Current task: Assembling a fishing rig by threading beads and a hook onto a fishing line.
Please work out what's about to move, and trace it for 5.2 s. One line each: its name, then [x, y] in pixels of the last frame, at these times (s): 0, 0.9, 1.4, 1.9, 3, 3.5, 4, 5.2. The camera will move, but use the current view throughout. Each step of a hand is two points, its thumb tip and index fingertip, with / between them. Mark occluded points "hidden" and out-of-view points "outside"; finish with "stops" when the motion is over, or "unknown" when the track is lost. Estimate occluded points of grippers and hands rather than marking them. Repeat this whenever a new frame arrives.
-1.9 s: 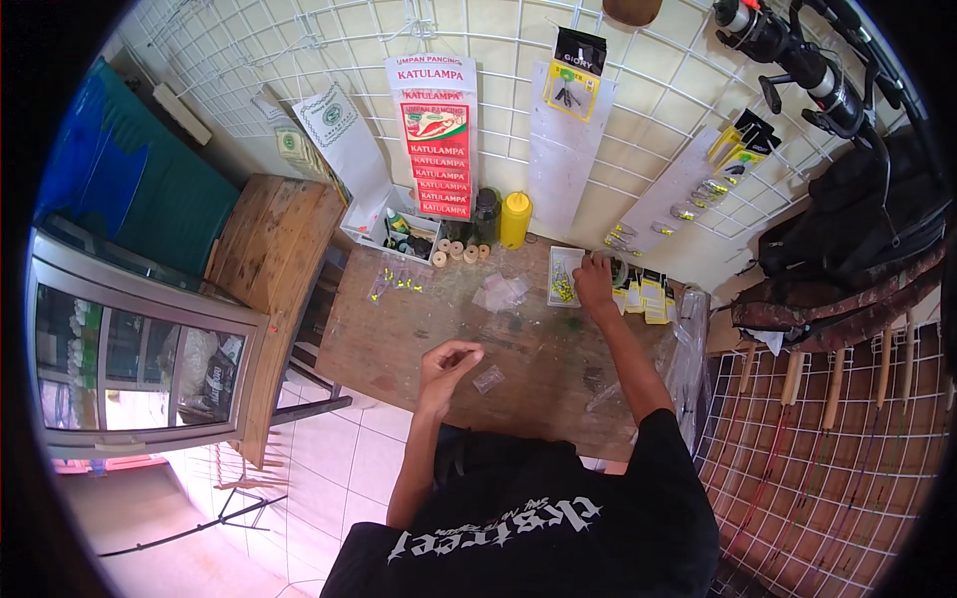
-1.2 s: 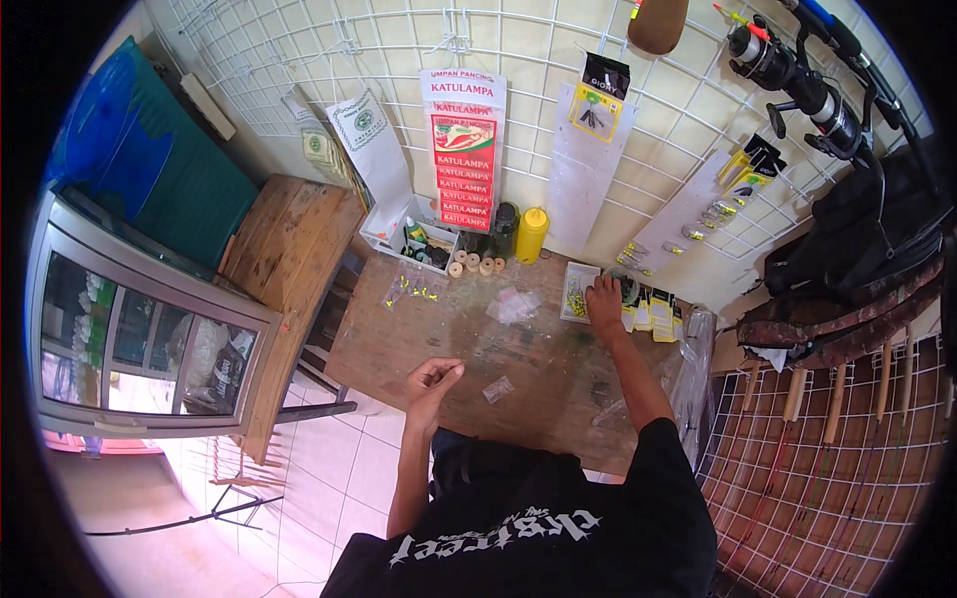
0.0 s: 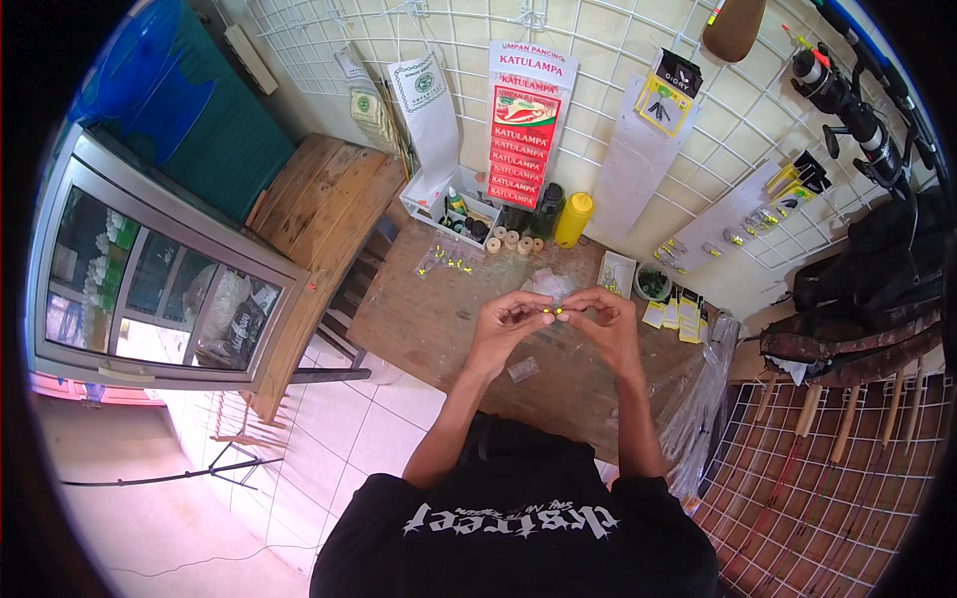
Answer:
thin fishing line: [550, 308] [508, 323] [481, 327] [461, 328] [513, 328] [518, 335] [530, 336] [521, 335]
small yellow bead: [556, 311] [500, 326] [475, 331] [457, 332] [503, 332] [511, 338] [520, 338] [518, 333]
left hand: [549, 319]/[550, 304] [503, 332]/[506, 320] [474, 335]/[474, 322] [457, 334]/[457, 321] [505, 341]/[507, 325] [511, 343]/[517, 331] [518, 346]/[522, 331] [513, 338]/[515, 327]
right hand: [563, 315]/[564, 304] [618, 303]/[620, 300] [611, 269]/[612, 267] [611, 267]/[612, 271] [524, 337]/[527, 327] [523, 343]/[537, 335] [527, 346]/[543, 338] [525, 351]/[524, 343]

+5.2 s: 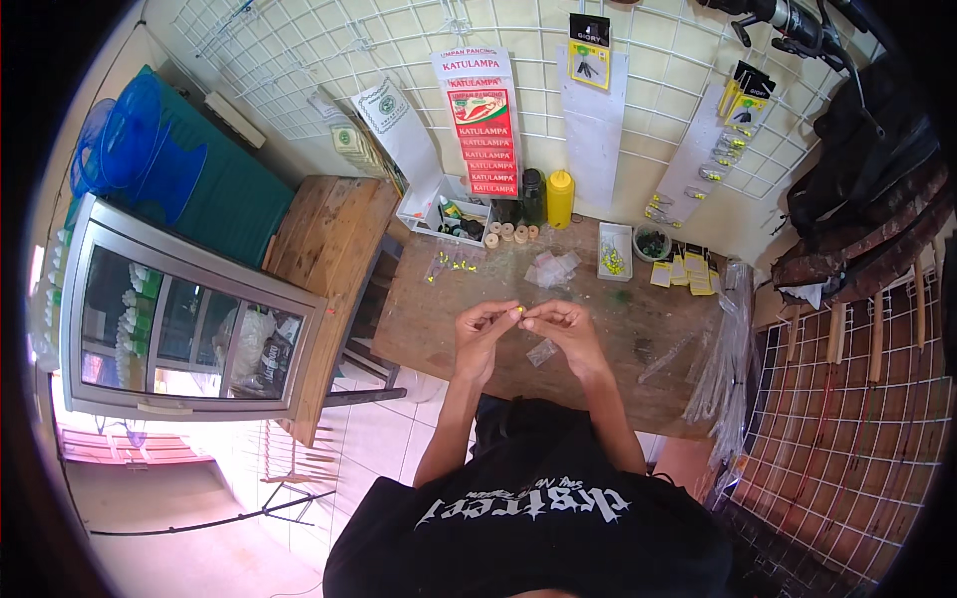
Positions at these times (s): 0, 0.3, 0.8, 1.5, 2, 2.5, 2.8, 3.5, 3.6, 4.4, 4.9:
thin fishing line: [522, 311] [521, 311] [529, 300] [516, 300] [511, 290] [515, 292] [517, 293] [526, 297] stops
left hand: [515, 316]/[515, 305] [507, 314]/[506, 298] [522, 305]/[521, 281] [515, 305]/[516, 283] [502, 286]/[497, 260] [511, 290]/[502, 263] [513, 291]/[504, 264] [521, 296]/[517, 267] stops
right hand: [528, 325]/[526, 318] [534, 317]/[533, 312] [534, 301]/[526, 290] [527, 301]/[524, 292] [539, 311]/[523, 298] [547, 313]/[515, 303] [549, 314]/[517, 304] [535, 302]/[528, 294] [532, 306]/[525, 298] [527, 313]/[528, 298] [526, 314]/[529, 299]

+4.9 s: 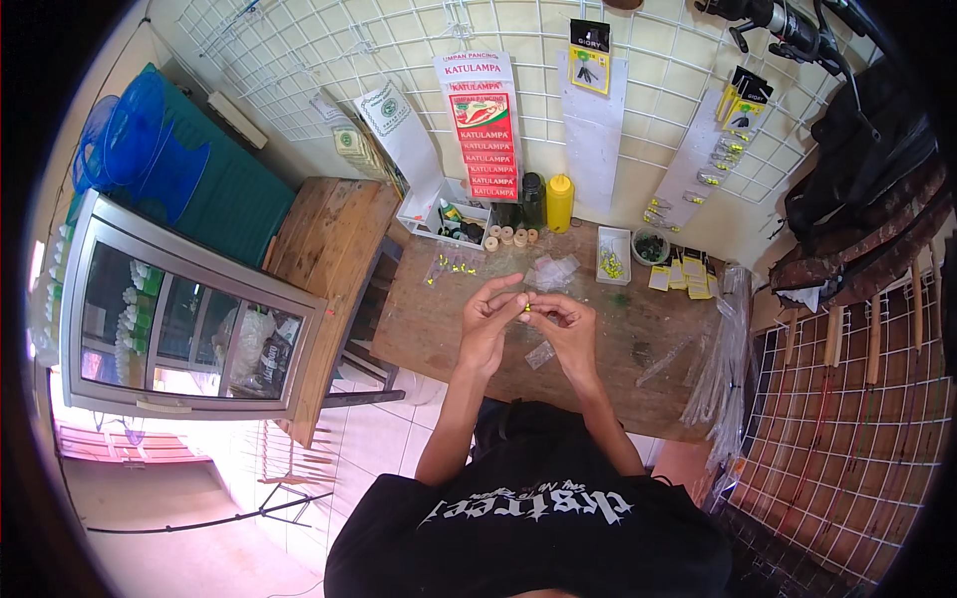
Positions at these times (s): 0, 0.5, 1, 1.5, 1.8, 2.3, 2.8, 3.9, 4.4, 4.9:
thin fishing line: [528, 300] [528, 300] [532, 298] [534, 303] [527, 306] [534, 302] [549, 302] [559, 324] [562, 331] [564, 334]
small yellow bead: [528, 306] [528, 305] hidden hidden hidden [564, 307] hidden [560, 317] [568, 324] [569, 328]
small yellow bead: [528, 309] hidden hidden hidden hidden [567, 309] hidden [562, 319] [570, 328] [573, 331]
left hand: [523, 301]/[518, 276] [520, 297]/[518, 277] [525, 296]/[521, 274] [527, 300]/[520, 273] [523, 299]/[505, 266] [506, 295]/[494, 265] [541, 311]/[544, 289] [553, 325]/[556, 324] [555, 333]/[555, 325] [554, 338]/[554, 329]
right hand: [524, 317]/[528, 301] [525, 314]/[529, 303] [535, 307]/[533, 297] [535, 315]/[534, 309] [537, 317]/[536, 315] [561, 313]/[562, 306] [560, 307]/[559, 298] [565, 329]/[559, 326] [566, 334]/[564, 328] [568, 336]/[571, 331]

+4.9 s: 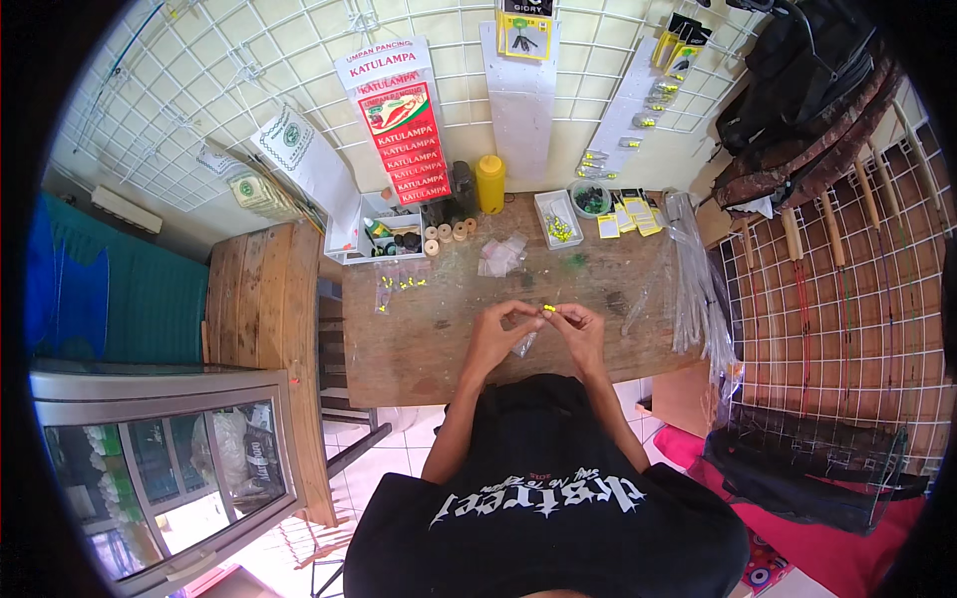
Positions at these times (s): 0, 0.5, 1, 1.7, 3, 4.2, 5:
thin fishing line: [544, 314] [540, 322] [543, 327] [540, 323] [539, 319] [523, 262] [498, 268]
small yellow bead: [547, 306] [541, 316] [540, 319] [539, 324] hidden hidden hidden
small yellow bead: [552, 308] [544, 318] [542, 322] [539, 328] hidden hidden hidden
left hand: [538, 322]/[534, 313] [536, 324]/[536, 301] [541, 329]/[545, 323] [536, 322]/[542, 315] [526, 320]/[529, 314] [520, 273]/[518, 264] [499, 281]/[497, 276]
right hand: [548, 314]/[548, 308] [548, 325]/[558, 307] [545, 334]/[561, 318] [548, 332]/[556, 320] [554, 323]/[556, 319] [539, 261]/[535, 251] [576, 224]/[572, 238]

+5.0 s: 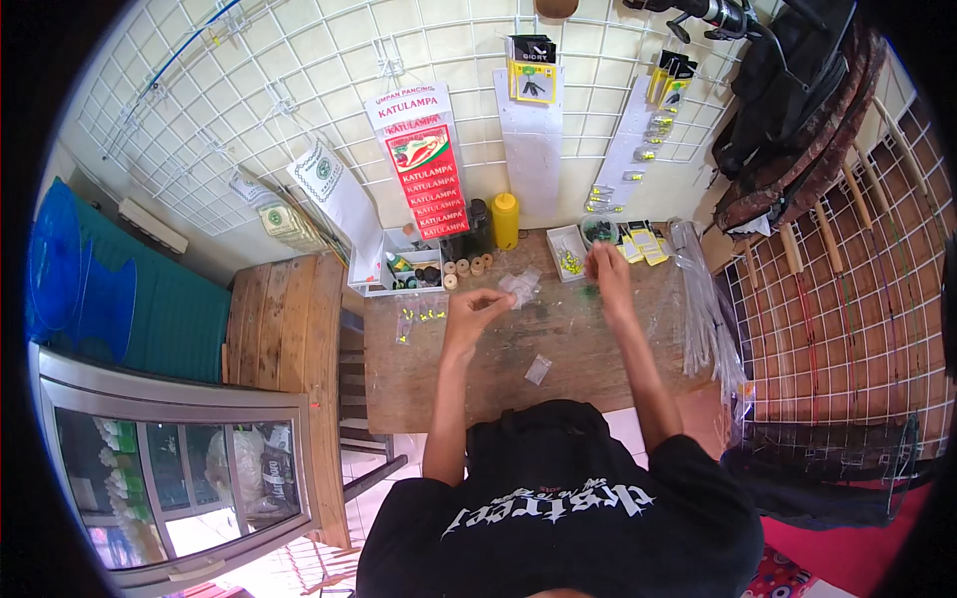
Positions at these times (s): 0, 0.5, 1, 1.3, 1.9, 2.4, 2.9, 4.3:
thin fishing line: [513, 299] [532, 326] [535, 335] [538, 339] [552, 349] [545, 350] [544, 338] [550, 319]
left hand: [515, 310]/[512, 306] [528, 332]/[525, 327] [532, 343]/[528, 333] [533, 337]/[533, 326] [544, 350]/[547, 334] [542, 345]/[540, 329] [515, 310]/[503, 297] [537, 320]/[533, 314]
right hand: [584, 255]/[581, 269] [537, 324]/[533, 326] [537, 333]/[537, 331] [541, 341]/[543, 337] [554, 352]/[568, 332] [552, 353]/[553, 344] [555, 344]/[559, 340] [565, 324]/[567, 316]

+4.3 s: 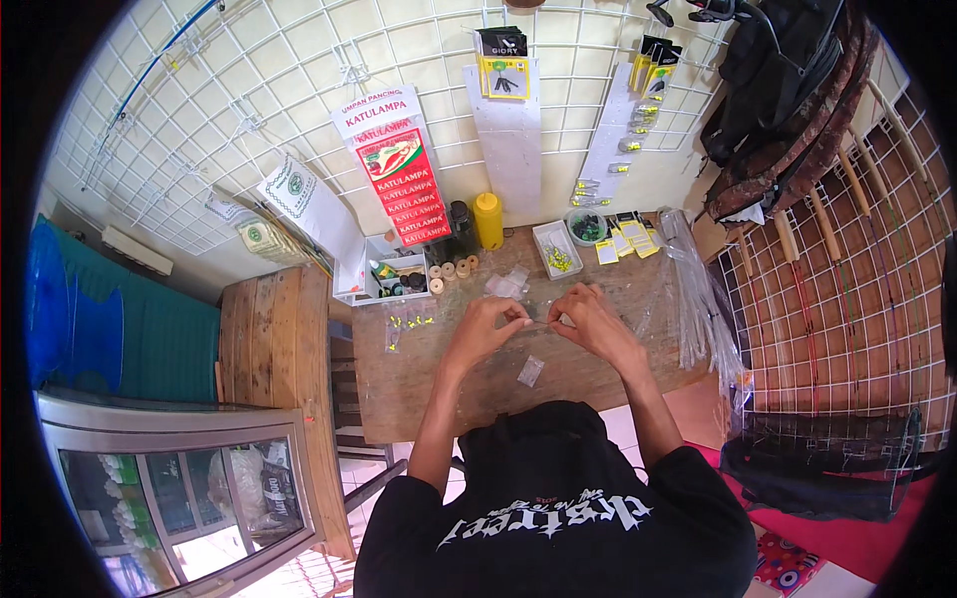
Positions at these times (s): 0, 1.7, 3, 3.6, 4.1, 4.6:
left hand: [526, 323]/[522, 318] [538, 314]/[539, 314] [514, 317]/[514, 314] [536, 326]/[537, 299] [534, 316]/[533, 306] [534, 316]/[531, 309]

